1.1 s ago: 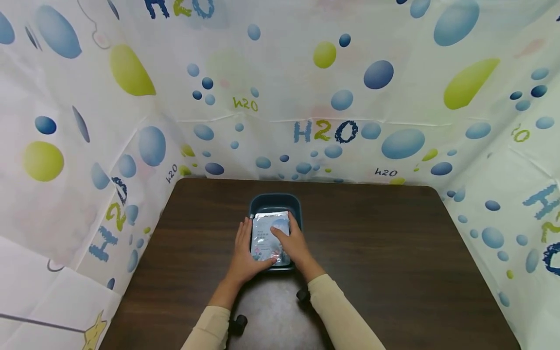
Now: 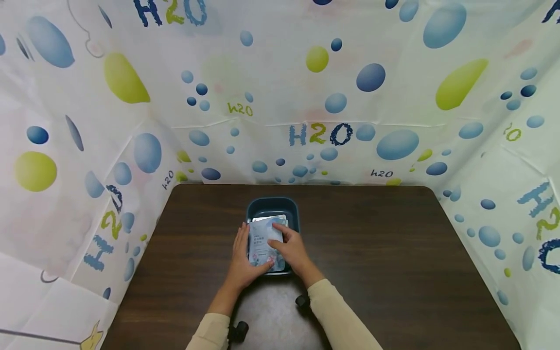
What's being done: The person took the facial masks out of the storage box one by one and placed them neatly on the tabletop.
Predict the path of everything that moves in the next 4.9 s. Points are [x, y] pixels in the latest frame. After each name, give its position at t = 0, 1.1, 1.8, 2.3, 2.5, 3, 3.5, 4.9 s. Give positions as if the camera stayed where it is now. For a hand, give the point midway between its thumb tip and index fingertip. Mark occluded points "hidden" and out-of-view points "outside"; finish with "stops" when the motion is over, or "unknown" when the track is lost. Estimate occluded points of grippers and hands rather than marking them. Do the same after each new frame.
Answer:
light blue floral facial mask packet: [268, 242] [293, 209] [317, 219] [315, 224] stops
right hand: [263, 231] [297, 200] [319, 208] [316, 216] [317, 216] [317, 215] [320, 197] [270, 220]

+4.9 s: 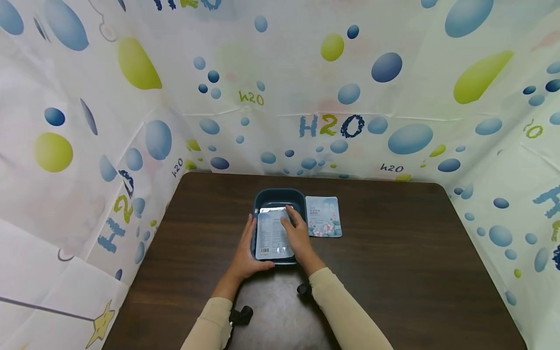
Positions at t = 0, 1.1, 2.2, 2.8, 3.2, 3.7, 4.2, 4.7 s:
pale blue facial mask packet with text and barcode: [275, 232] [273, 233] [304, 198] [354, 200] [357, 216] stops
right hand: [278, 211] [270, 220] [305, 188] [356, 190] [363, 210] stops

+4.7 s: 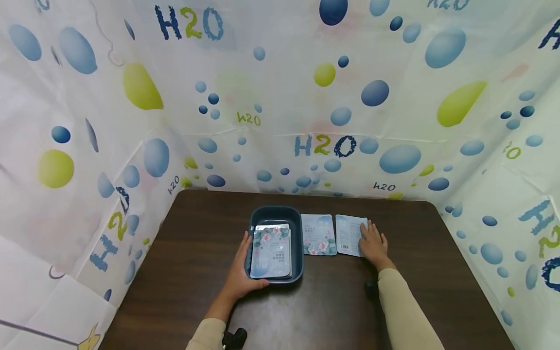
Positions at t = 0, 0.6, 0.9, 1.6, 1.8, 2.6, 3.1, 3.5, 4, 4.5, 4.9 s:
right hand: [356, 231] [356, 231] [356, 230] [362, 216] [352, 206] [278, 215] [267, 235] [266, 235] [265, 237] [267, 233] [272, 227]

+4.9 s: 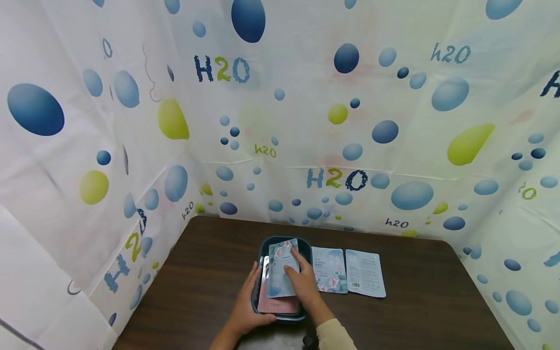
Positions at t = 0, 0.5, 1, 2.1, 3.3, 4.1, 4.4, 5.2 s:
blue facial mask packet with flowers and green leaves: [283, 268] [295, 253] [308, 240] [355, 228] [401, 272] [401, 281] stops
right hand: [282, 255] [294, 241] [304, 229] [358, 217] [407, 262] [402, 276] stops

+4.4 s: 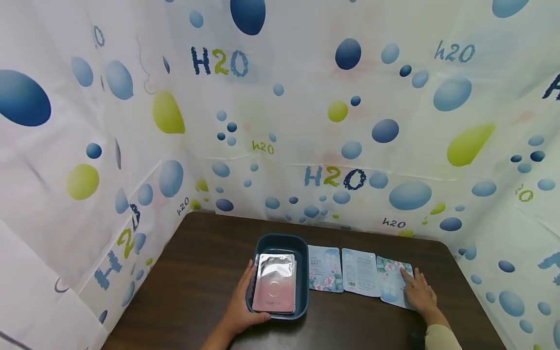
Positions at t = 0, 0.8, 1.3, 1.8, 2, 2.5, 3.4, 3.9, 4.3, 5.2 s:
right hand: [399, 276] [400, 278] [403, 268] [409, 244] [399, 233] [345, 215] [282, 247] [275, 259] [273, 256] [273, 253]

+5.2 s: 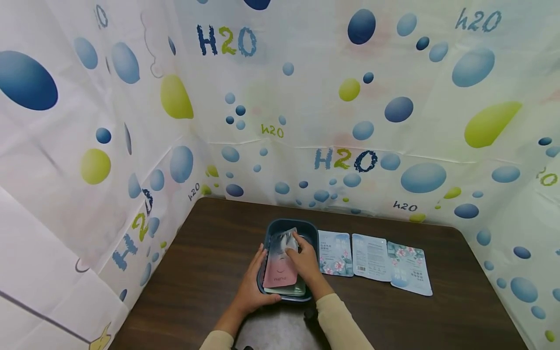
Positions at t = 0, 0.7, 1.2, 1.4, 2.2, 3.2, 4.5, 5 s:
pink and silver facial mask packet: [282, 259] [285, 250] [297, 239] [304, 237] [339, 247] [333, 298] [334, 310] [333, 310]
right hand: [283, 239] [289, 231] [303, 220] [310, 218] [351, 226] [334, 284] [334, 300] [343, 283]

